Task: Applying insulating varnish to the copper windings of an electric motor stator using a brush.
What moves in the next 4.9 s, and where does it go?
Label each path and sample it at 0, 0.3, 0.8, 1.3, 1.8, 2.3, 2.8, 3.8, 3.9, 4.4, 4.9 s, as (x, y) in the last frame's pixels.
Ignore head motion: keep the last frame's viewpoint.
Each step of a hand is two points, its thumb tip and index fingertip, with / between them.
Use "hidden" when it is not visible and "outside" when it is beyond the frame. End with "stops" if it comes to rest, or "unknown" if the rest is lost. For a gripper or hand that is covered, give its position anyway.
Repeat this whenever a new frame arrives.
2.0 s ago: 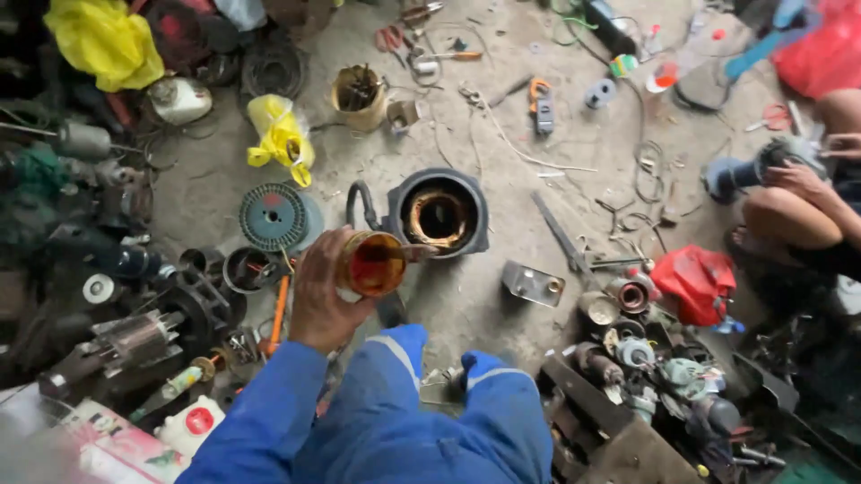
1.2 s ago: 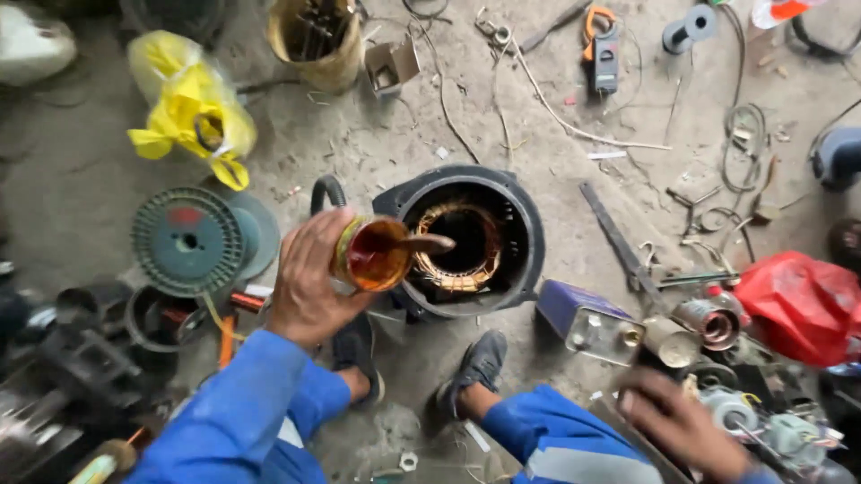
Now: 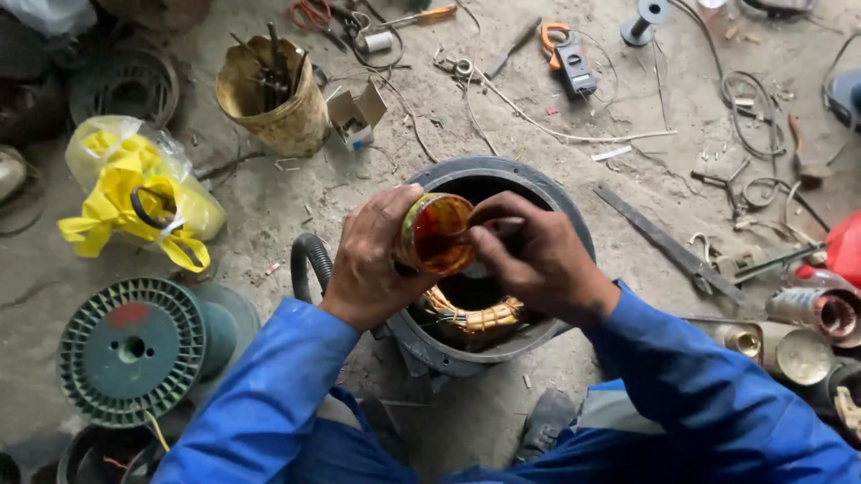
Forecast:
small open varnish can: (436, 234) (428, 222) (392, 203) (358, 209) (365, 207) (400, 210) (413, 218) (375, 183) (376, 182) (381, 189) (388, 198)
wooden-handled paintbrush: (474, 231) (469, 219) (527, 256) (517, 321) (518, 325) (574, 271) (579, 286) (539, 186) (526, 195) (562, 202) (587, 238)
left hand: (454, 264)/(421, 193) (444, 257)/(406, 179) (415, 246)/(366, 166) (386, 244)/(324, 169) (394, 244)/(343, 171) (421, 247)/(380, 168) (432, 249)/(402, 171) (395, 222)/(347, 147) (398, 223)/(350, 144) (399, 227)/(356, 147) (412, 235)/(372, 157)
right hand: (467, 239)/(459, 224) (481, 215)/(468, 206) (569, 259)/(556, 248) (527, 319)/(520, 311) (536, 329)/(527, 319) (577, 289)/(568, 280) (601, 277)/(585, 271) (560, 172)/(551, 173) (546, 182)/(538, 185) (565, 192)/(559, 188) (599, 231)/(591, 232)

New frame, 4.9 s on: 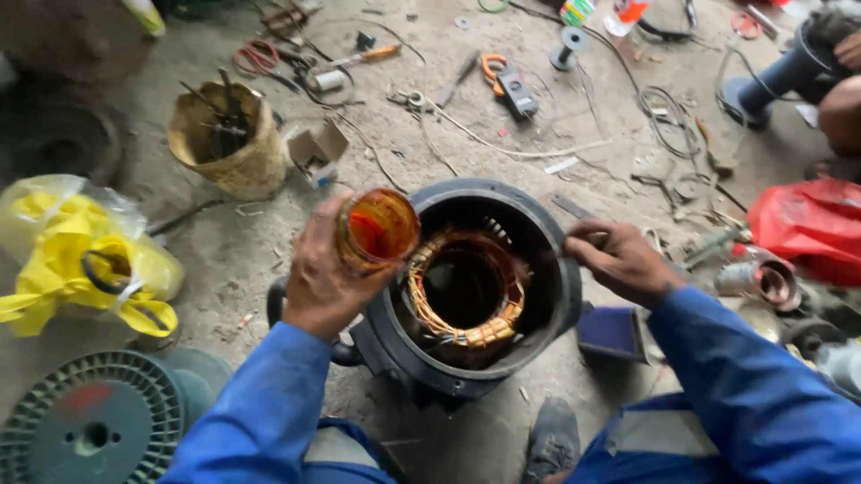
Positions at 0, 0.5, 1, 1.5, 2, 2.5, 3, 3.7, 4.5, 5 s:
small open varnish can: (378, 230) (392, 244) (371, 224) (360, 223) (365, 223) (374, 226) (382, 228) stops
wooden-handled paintbrush: (565, 247) (421, 233) (500, 223) (473, 301) (462, 231) (541, 227) (546, 241) stops
left hand: (406, 264)/(359, 192) (422, 274)/(384, 202) (394, 263)/(342, 195) (384, 257)/(331, 188) (390, 259)/(339, 188) (396, 267)/(349, 193) (402, 266)/(357, 192) (401, 263)/(358, 185) (406, 257)/(357, 184) (404, 257)/(358, 186)
right hand: (575, 239)/(567, 241) (417, 232)/(416, 226) (530, 202)/(519, 205) (480, 296)/(466, 293) (460, 218)/(453, 216) (538, 222)/(532, 219) (545, 232)/(537, 231) (546, 231)/(540, 237) stops

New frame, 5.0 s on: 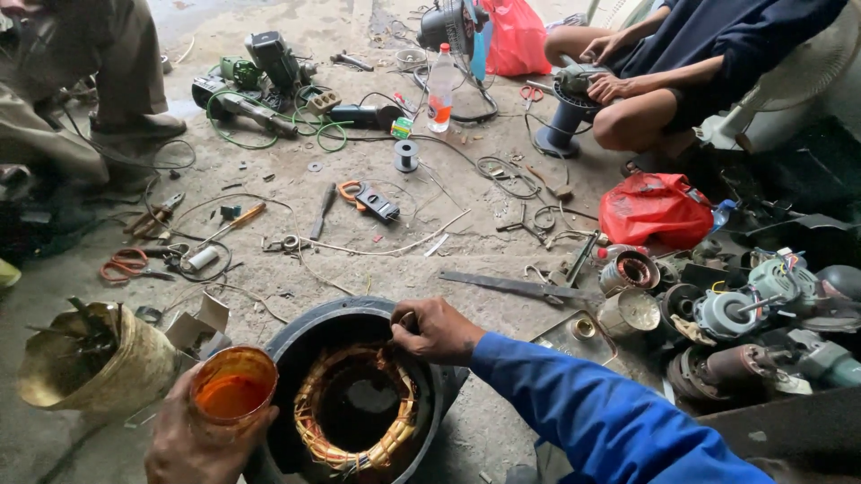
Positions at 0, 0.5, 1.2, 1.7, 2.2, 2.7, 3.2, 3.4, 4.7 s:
small open varnish can: (234, 390) (237, 388) (239, 392) (236, 397) (238, 391) (230, 405) (225, 418) (227, 417) (211, 406)
wooden-handled paintbrush: (400, 336) (398, 336) (410, 349) (404, 353) (350, 393) (336, 390) (279, 375) (238, 413) (366, 389)
left hand: (274, 410)/(198, 368) (277, 414)/(199, 365) (280, 413)/(206, 365) (281, 413)/(206, 362) (277, 420)/(202, 372) (259, 431)/(192, 384) (254, 433)/(185, 395) (267, 424)/(206, 384) (252, 432)/(170, 383)
right hand: (392, 330)/(395, 337) (392, 335)/(395, 339) (405, 345)/(400, 346) (406, 353)/(397, 350) (359, 402)/(358, 395) (351, 417)/(358, 400) (285, 370)/(277, 371) (226, 418)/(223, 410) (378, 412)/(374, 407)

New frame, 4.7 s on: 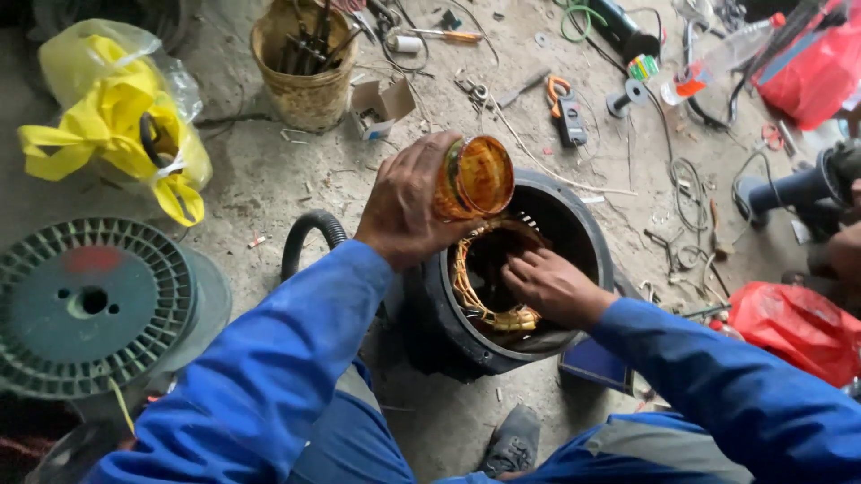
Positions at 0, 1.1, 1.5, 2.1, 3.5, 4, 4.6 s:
small open varnish can: (474, 177) (448, 177) (449, 177) (476, 196) (446, 173) stops
wooden-handled paintbrush: (518, 262) (512, 239) (494, 265) (511, 272) (509, 263) (495, 258) (509, 262)
left hand: (484, 225)/(461, 132) (462, 222)/(430, 133) (459, 226)/(438, 137) (479, 239)/(468, 156) (459, 219)/(428, 138) (467, 219)/(435, 136) (470, 218)/(441, 134)
right hand: (514, 286)/(512, 279) (507, 252)/(517, 253) (498, 279)/(502, 277) (509, 270)/(504, 265) (525, 261)/(521, 256) (500, 269)/(501, 274) (504, 265)/(505, 275)

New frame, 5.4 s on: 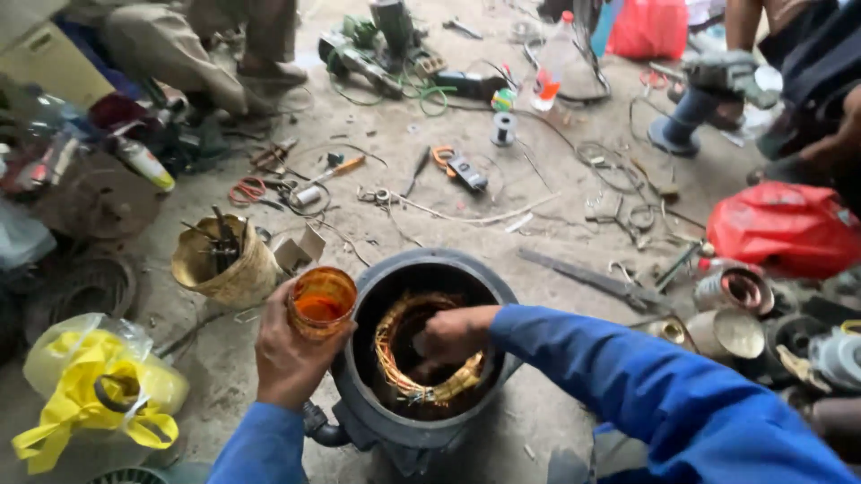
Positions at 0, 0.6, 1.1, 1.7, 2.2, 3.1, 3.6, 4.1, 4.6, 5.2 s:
small open varnish can: (321, 301) (342, 319) (348, 314) (299, 289) (304, 286) (305, 286) (310, 294) (328, 305) (332, 309) (320, 299)
wooden-handled paintbrush: (425, 363) (432, 303) (364, 314) (439, 349) (429, 364) (448, 373) (461, 355) (426, 284) (344, 293) (449, 351)
left hand: (351, 324)/(292, 279) (362, 337)/(321, 287) (364, 332)/(326, 285) (331, 307)/(279, 266) (338, 307)/(289, 264) (337, 302)/(281, 263) (336, 309)/(284, 270) (342, 317)/(306, 278) (346, 322)/(315, 284) (337, 313)/(295, 275)
right hand: (433, 354)/(440, 351) (458, 306)/(441, 309) (374, 308)/(375, 312) (442, 342)/(451, 348) (446, 359)/(448, 365) (467, 361)/(463, 370) (468, 344)/(459, 358) (465, 284)/(433, 269) (339, 306)/(328, 302) (443, 329)/(451, 337)

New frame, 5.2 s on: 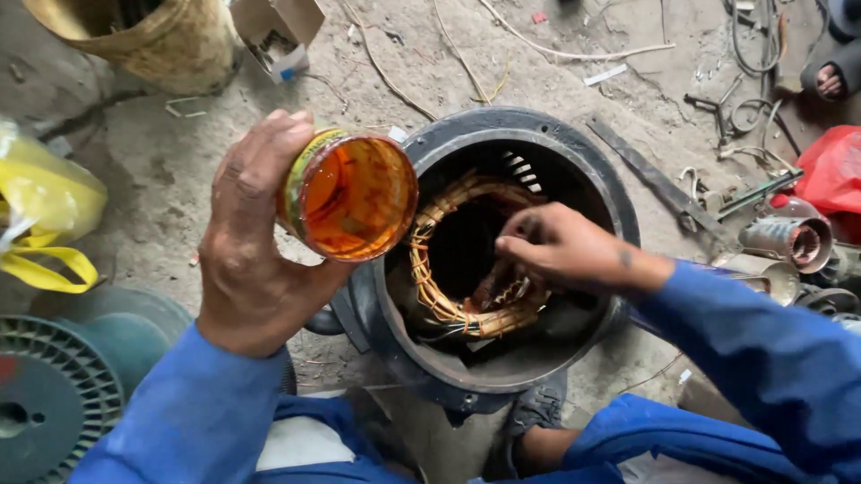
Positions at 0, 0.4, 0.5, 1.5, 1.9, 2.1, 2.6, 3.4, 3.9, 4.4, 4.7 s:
small open varnish can: (348, 195) (321, 171) (324, 170) (335, 197) (335, 223) (348, 236) (349, 259) (346, 238) (377, 280) (380, 293) (321, 220)
wooden-handled paintbrush: (500, 273) (458, 257) (467, 249) (566, 291) (592, 294) (597, 291) (594, 308) (552, 333) (631, 323) (409, 321) (522, 282)
left hand: (373, 220)/(302, 135) (357, 198)/(273, 109) (358, 195)/(274, 105) (355, 224)/(275, 137) (363, 247)/(281, 168) (374, 265)/(303, 182) (370, 275)/(306, 203) (376, 270)/(313, 182) (394, 294)/(345, 214) (405, 303)/(385, 240) (347, 254)/(275, 172)
right hand: (501, 242)/(505, 253) (457, 267)/(464, 271) (461, 257)/(472, 262) (580, 299)/(568, 288) (597, 303)/(589, 300) (599, 301)/(595, 297) (599, 314)/(593, 314) (563, 337)/(549, 331) (648, 338)/(633, 325) (387, 340)/(385, 321) (542, 286)/(522, 267)

